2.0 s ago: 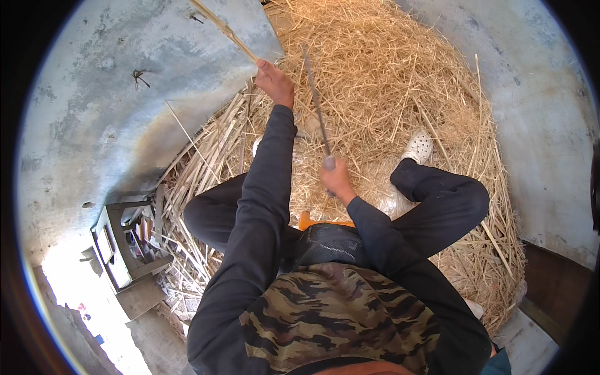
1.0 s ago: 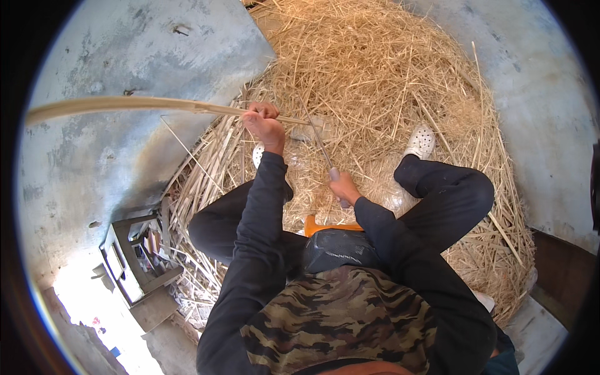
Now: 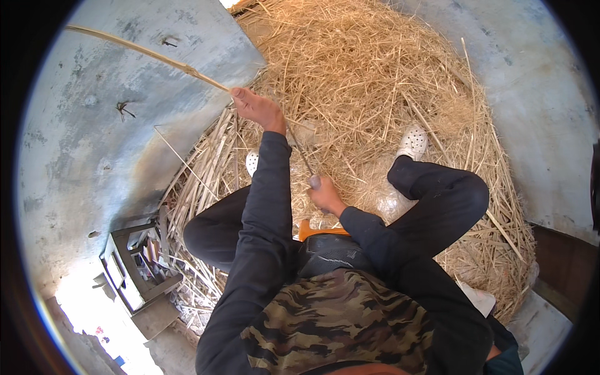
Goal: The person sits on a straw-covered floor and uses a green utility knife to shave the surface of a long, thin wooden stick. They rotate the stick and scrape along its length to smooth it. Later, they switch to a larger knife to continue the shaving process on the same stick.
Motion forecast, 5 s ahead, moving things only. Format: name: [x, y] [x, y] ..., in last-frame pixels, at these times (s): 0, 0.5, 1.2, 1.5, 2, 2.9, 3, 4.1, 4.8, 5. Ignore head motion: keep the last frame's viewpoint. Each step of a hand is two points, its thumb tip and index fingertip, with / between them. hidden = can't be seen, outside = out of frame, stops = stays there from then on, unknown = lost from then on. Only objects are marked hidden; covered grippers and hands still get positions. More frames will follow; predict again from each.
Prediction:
long thin wooden stick: [208, 81] [198, 82] [212, 83] [214, 81] [104, 221] [212, 215] [209, 220] [237, 225] [293, 157] [311, 135]
large long-bladed knife: [304, 157] [319, 163] [333, 171] [329, 152] [414, 128] [432, 234] [433, 236] hidden [433, 260] [433, 260]
green utility knife: hidden hidden hidden hidden hidden [392, 253] [392, 253] [481, 230] [335, 3] outside
left hand: [231, 91]/[251, 102] [241, 108]/[259, 118] [242, 99]/[259, 108] [241, 97]/[257, 105] [77, 273]/[97, 233] [155, 250]/[178, 247] [158, 254]/[180, 250] [234, 217]/[249, 171] [280, 239]/[255, 212] [301, 234]/[315, 226]
right hand: [310, 191]/[312, 187] [332, 182]/[336, 181] [341, 188]/[346, 188] [337, 184]/[340, 185] [409, 174]/[409, 164] [405, 254]/[406, 257] [397, 251]/[399, 252] [453, 216]/[456, 222] [314, 33]/[314, 53] [324, 7]/[330, 25]

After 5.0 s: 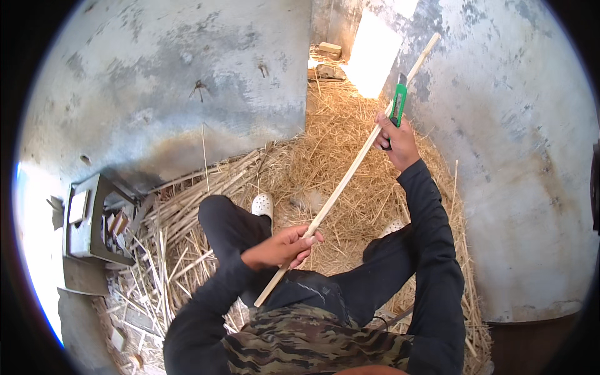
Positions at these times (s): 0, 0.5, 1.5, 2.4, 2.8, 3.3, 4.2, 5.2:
long thin wooden stick: [349, 174] [330, 161] [346, 179] [349, 191] [348, 194] [356, 211] [341, 174] [348, 168]
green utility knife: [397, 106] [381, 140] [375, 152] [388, 145] [390, 147] [422, 139] [390, 139] [358, 174]
left hand: [314, 237]/[322, 240] [320, 204]/[326, 210] [340, 203]/[341, 215] [333, 234]/[329, 244] [328, 247]/[325, 257] [314, 282]/[312, 286] [323, 200]/[322, 216] [340, 197]/[339, 206]
right hand: [382, 111]/[379, 121] [387, 157]/[375, 144] [362, 156]/[379, 167] [369, 149]/[381, 160] [379, 145]/[392, 162] [416, 131]/[421, 150] [390, 142]/[389, 146] [345, 178]/[363, 184]

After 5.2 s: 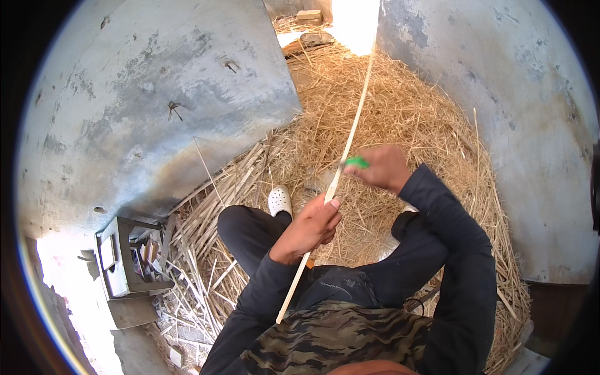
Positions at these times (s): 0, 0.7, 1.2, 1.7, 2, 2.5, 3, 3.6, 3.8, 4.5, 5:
long thin wooden stick: [342, 163] [350, 193] [354, 221] [327, 186] [342, 166] [337, 158] [333, 178] [367, 219] [373, 219] [348, 157] [347, 155]
green utility knife: [358, 163] [392, 118] [422, 106] [406, 117] [358, 173] [351, 167] [353, 168] [438, 101] [427, 111] [365, 164] [357, 171]
left hand: [339, 201]/[340, 210] [332, 250]/[329, 260] [302, 310]/[302, 314] [313, 245]/[312, 250] [341, 202]/[343, 208] [336, 205]/[339, 208] [332, 228]/[332, 233] [328, 300]/[324, 305] [323, 302]/[321, 307] [356, 191]/[359, 184] [349, 196]/[351, 202]
right hand: [345, 169]/[371, 168] [381, 119]/[400, 129] [413, 105]/[425, 109] [390, 111]/[396, 120] [343, 187]/[372, 174] [339, 176]/[359, 164] [340, 175]/[352, 165] [430, 90]/[436, 108] [454, 100]/[458, 120] [352, 179]/[378, 161] [348, 183]/[369, 168]

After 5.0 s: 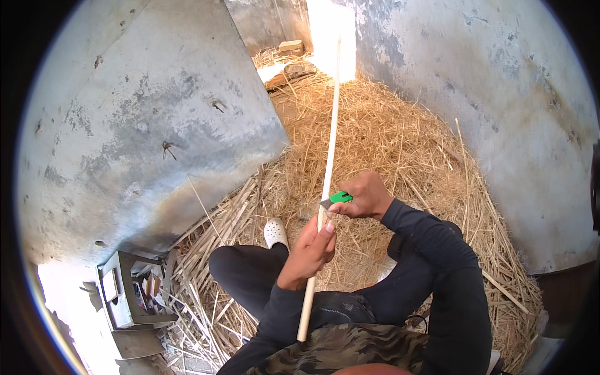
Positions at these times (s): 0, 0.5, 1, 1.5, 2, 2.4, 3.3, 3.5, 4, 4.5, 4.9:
long thin wooden stick: [327, 184] [332, 193] [352, 222] [327, 228] [326, 179] [323, 191] [361, 232] [350, 228] [318, 188] [318, 196] [319, 204]
green utility knife: [341, 197] [356, 159] [407, 116] [381, 146] [343, 188] [338, 196] [426, 113] [424, 121] [343, 174] [338, 187] [344, 176]
left hand: [333, 221]/[336, 227] [334, 243]/[334, 251] [326, 307]/[324, 310] [299, 309]/[299, 315] [327, 231]/[328, 235] [325, 239]/[324, 244] [320, 330]/[317, 329] [318, 305]/[318, 306] [320, 227]/[328, 229] [316, 244]/[320, 250] [316, 245]/[320, 251]
right hand: [333, 209]/[353, 193] [342, 175]/[368, 168] [395, 112]/[404, 123] [423, 122]/[434, 145] [330, 203]/[359, 186] [327, 207]/[353, 193] [415, 104]/[423, 123] [412, 111]/[423, 132] [328, 187]/[356, 177] [325, 201]/[346, 188] [326, 195]/[353, 186]

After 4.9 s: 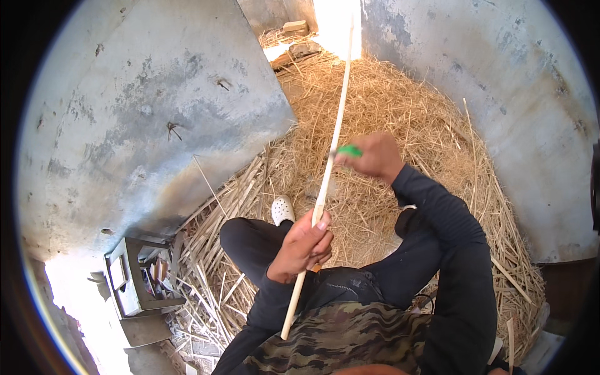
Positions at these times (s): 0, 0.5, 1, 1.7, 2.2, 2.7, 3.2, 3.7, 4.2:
long thin wooden stick: [326, 178] [324, 174] [336, 187] [354, 218] [324, 169] [326, 167] [312, 176] [320, 187] [343, 190]
green utility knife: [351, 151] [343, 172] [373, 104] [357, 144] [343, 177] [343, 164] [334, 150] [344, 142] [382, 100]
left hand: [323, 220]/[328, 226] [324, 225]/[328, 231] [330, 259]/[330, 262] [298, 323]/[305, 322] [325, 206]/[332, 213] [332, 216]/[330, 222] [321, 234]/[317, 239] [323, 259]/[317, 260] [337, 281]/[328, 276]
right hand: [333, 170]/[361, 162] [328, 185]/[355, 175] [359, 109]/[384, 114] [444, 96]/[449, 112] [333, 187]/[354, 171] [332, 182]/[362, 164] [323, 162]/[355, 150] [331, 156]/[360, 149] [370, 101]/[387, 106]

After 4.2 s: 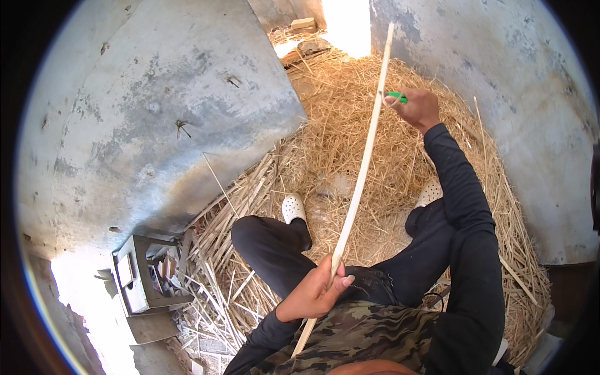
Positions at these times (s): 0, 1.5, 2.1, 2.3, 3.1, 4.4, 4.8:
long thin wooden stick: [359, 187] [331, 171] [335, 169] [345, 178] [374, 203] [350, 165] [348, 176]
green utility knife: [397, 97] [346, 170] [351, 171] [374, 132] [427, 85] [361, 170] [378, 131]
left hand: [352, 280]/[343, 275] [326, 206]/[331, 218] [331, 213]/[335, 222] [340, 224]/[341, 235] [327, 310]/[331, 306] [345, 204]/[345, 183] [345, 214]/[347, 192]
right hand: [386, 98]/[402, 103] [333, 178]/[357, 167] [340, 177]/[367, 169] [357, 148]/[382, 151] [412, 88]/[423, 88] [350, 185]/[374, 173] [365, 135]/[387, 142]

